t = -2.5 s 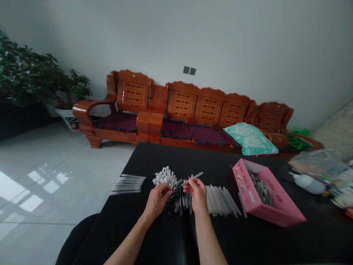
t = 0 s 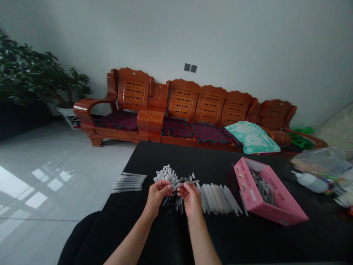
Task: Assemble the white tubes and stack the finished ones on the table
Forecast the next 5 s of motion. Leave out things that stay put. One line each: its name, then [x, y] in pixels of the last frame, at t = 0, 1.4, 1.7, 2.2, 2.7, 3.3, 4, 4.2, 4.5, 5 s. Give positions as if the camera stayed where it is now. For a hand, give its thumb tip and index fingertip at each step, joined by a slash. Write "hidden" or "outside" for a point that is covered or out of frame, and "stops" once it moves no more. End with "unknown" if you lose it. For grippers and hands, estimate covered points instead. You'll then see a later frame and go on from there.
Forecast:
left hand: [172, 185]/[171, 185] [170, 183]/[169, 183] [164, 180]/[164, 180] [165, 190]/[167, 187] [169, 187]/[169, 186] [173, 189]/[171, 189] [172, 187]/[170, 188] [174, 189]/[170, 185] [171, 184]/[170, 193] [170, 185]/[170, 194]

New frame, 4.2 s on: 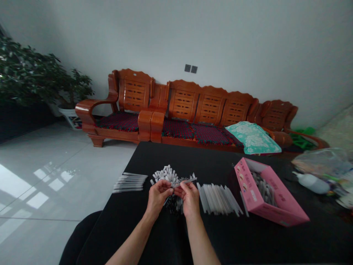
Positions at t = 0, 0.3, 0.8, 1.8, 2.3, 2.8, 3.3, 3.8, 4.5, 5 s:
translucent white pen tube: [185, 183] [184, 183] [183, 183] [183, 183] [182, 183] [183, 186] [190, 185] [179, 189] [168, 192] [167, 192]
small white pen cap: hidden hidden hidden hidden hidden [151, 182] [153, 181] [156, 182] [158, 178] [161, 179]
left hand: [175, 189]/[171, 185] [171, 184]/[171, 193] [171, 185]/[171, 194] [173, 189]/[170, 194] [173, 190]/[170, 192] [174, 193]/[171, 197] [155, 181]/[156, 179] [160, 185]/[159, 180] [160, 178]/[159, 175] [161, 177]/[161, 177]
right hand: [181, 182]/[183, 183] [181, 182]/[182, 183] [180, 182]/[181, 183] [179, 183]/[181, 184] [179, 183]/[181, 185] [179, 185]/[181, 188] [186, 183]/[188, 187] [178, 187]/[175, 189] [169, 192]/[164, 197] [168, 191]/[166, 200]

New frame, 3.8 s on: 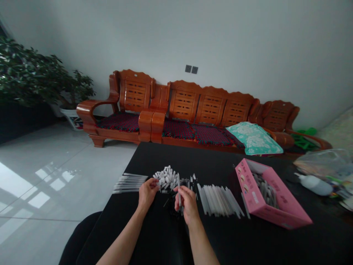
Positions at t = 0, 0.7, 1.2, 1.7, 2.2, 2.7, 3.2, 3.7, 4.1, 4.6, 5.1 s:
translucent white pen tube: [179, 191] [169, 194] [168, 193] [168, 193] [169, 193] [166, 192] [142, 189] [137, 190] [133, 191] [128, 193] [128, 193]
left hand: [160, 186]/[160, 181] [160, 179]/[159, 176] [161, 178]/[161, 178] [162, 178]/[161, 178] [161, 178]/[160, 177] [161, 187]/[165, 182] [145, 191]/[149, 189] [132, 192]/[135, 190] [132, 192]/[136, 189] [142, 190]/[145, 187] [158, 197]/[162, 194]
right hand: [179, 188]/[175, 190] [170, 193]/[165, 199] [168, 192]/[166, 202] [170, 189]/[166, 197] [170, 189]/[165, 195] [170, 192]/[169, 197] [179, 192]/[178, 195] [197, 197]/[195, 199] [196, 196]/[194, 198] [197, 196]/[195, 198] [202, 197]/[204, 196]

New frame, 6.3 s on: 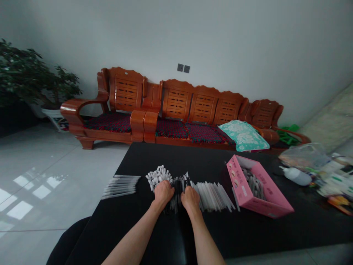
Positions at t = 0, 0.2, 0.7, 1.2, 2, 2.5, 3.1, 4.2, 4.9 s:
translucent white pen tube: [192, 186] [192, 186] [183, 184] [183, 177] [179, 184] [173, 188] [187, 185] [178, 186] [178, 185]
left hand: [171, 188]/[170, 189] [171, 187]/[170, 188] [170, 183]/[168, 187] [169, 191]/[168, 195] [171, 185]/[170, 186] [148, 170]/[157, 168] [162, 200]/[165, 197] [162, 187]/[162, 185] [162, 187]/[163, 185]
right hand: [185, 192]/[185, 192] [186, 192]/[186, 192] [183, 184]/[183, 188] [182, 177]/[183, 178] [177, 185]/[178, 186] [173, 187]/[173, 187] [186, 184]/[188, 184] [177, 186]/[177, 184] [175, 185]/[176, 183]

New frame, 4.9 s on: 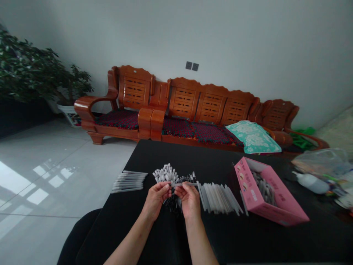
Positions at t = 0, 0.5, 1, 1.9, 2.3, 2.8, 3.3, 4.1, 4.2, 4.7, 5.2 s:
left hand: [170, 185]/[171, 183] [171, 185]/[171, 183] [172, 185]/[172, 183] [171, 181]/[170, 181] [173, 183]/[170, 183] [171, 181]/[170, 183] [171, 181]/[170, 186] [171, 181]/[170, 184] [171, 181]/[169, 187] [172, 186]/[171, 188] [158, 183]/[158, 185]

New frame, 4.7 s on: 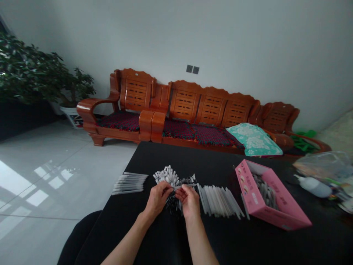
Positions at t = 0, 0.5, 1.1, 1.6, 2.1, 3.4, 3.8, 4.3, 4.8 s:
translucent white pen tube: [186, 186] [190, 187] [181, 192] [171, 196] [171, 194] [170, 194] [168, 199] [127, 195] hidden
left hand: [172, 188]/[172, 190] [159, 185]/[158, 187] [160, 187]/[158, 184] [158, 179]/[158, 179] [162, 181]/[162, 177] [162, 182]/[163, 180] [167, 200]/[170, 200] [127, 193]/[130, 192] [130, 192]/[132, 191]
right hand: [183, 184]/[184, 186] [188, 185]/[188, 188] [180, 188]/[179, 191] [170, 197]/[168, 201] [170, 194]/[168, 198] unknown

